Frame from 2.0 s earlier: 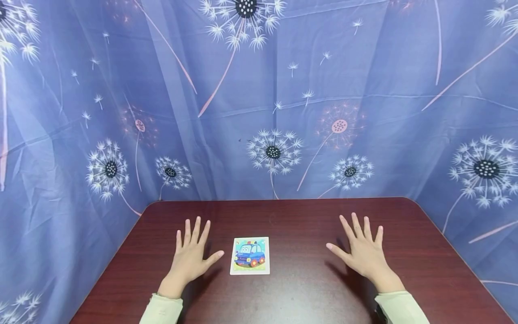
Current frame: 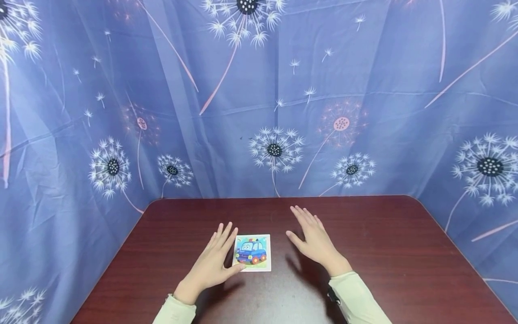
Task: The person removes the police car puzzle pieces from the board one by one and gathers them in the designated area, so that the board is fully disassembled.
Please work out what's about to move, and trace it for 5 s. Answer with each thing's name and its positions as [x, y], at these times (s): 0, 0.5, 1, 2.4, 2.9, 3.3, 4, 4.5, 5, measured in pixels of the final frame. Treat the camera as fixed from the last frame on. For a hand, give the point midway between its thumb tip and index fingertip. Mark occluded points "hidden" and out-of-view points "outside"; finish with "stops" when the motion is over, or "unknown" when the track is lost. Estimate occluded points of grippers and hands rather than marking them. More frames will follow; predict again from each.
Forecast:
left hand: [243, 247] [253, 256] [259, 266] unknown
right hand: [292, 220] [278, 226] [267, 233] [266, 243] [266, 244] [267, 243] [257, 233] [248, 240] [247, 241]

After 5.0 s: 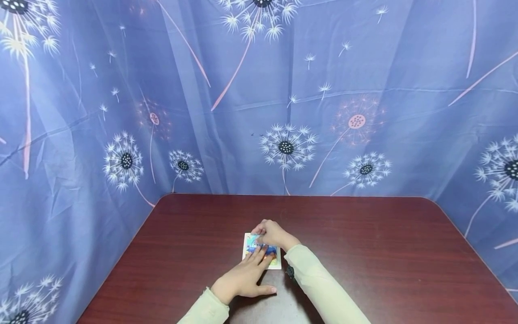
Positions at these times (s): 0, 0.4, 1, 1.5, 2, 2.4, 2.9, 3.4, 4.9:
light blue corner puzzle piece with yellow spot: [252, 240] [252, 240] [252, 240] [252, 240] [252, 240] [252, 240] [252, 239] [255, 235] [303, 231]
right hand: [256, 239] [256, 240] [256, 241] [257, 238] [257, 238] [257, 237] [255, 237] [257, 232] [305, 229]

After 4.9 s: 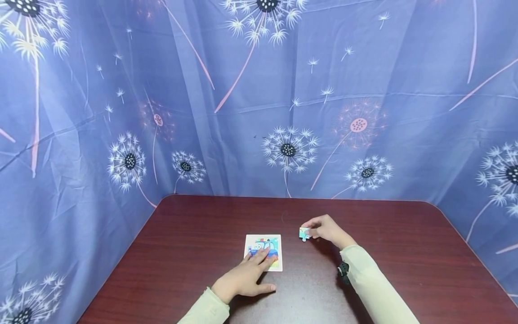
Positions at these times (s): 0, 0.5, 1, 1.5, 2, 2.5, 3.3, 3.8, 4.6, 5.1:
puzzle piece with red siren: [264, 241] [264, 241] [264, 241] [264, 241] [264, 241] [264, 241] [264, 239] [265, 238] [286, 223] [311, 228]
right hand: [307, 231] [309, 233] [309, 233] [306, 229] [274, 232] [268, 239] [268, 239] [268, 237] [291, 219] [317, 224]

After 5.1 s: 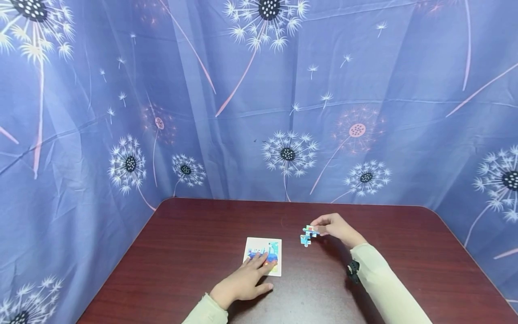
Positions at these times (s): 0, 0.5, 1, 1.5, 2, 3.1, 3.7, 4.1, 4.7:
puzzle piece with red siren: [311, 231] [321, 239] stops
right hand: [316, 228] [325, 236] [328, 237] [325, 234] [296, 231] [275, 250] [275, 249] [276, 245] [278, 238]

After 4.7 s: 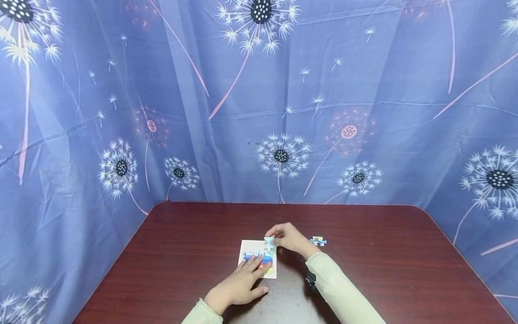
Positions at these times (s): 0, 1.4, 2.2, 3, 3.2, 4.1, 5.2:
light blue corner puzzle piece: [270, 243] [327, 231] [336, 241] stops
right hand: [272, 240] [329, 229] [339, 240] [339, 240] [338, 238] [285, 230] [256, 254]

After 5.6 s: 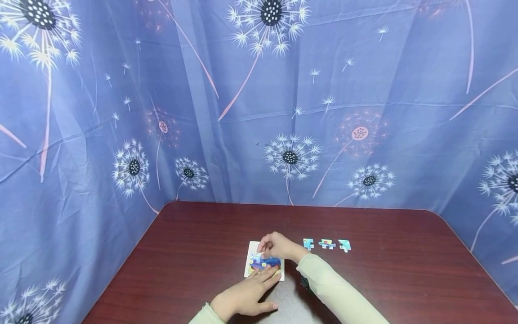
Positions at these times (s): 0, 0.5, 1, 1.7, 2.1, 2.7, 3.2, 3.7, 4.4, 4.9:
dark blue edge puzzle piece: [255, 258] [255, 258] [256, 259] [278, 245] [294, 242] [310, 255] stops
right hand: [263, 256] [264, 255] [262, 255] [284, 242] [300, 239] [315, 252] [316, 254] [315, 255] [310, 248] [290, 242]

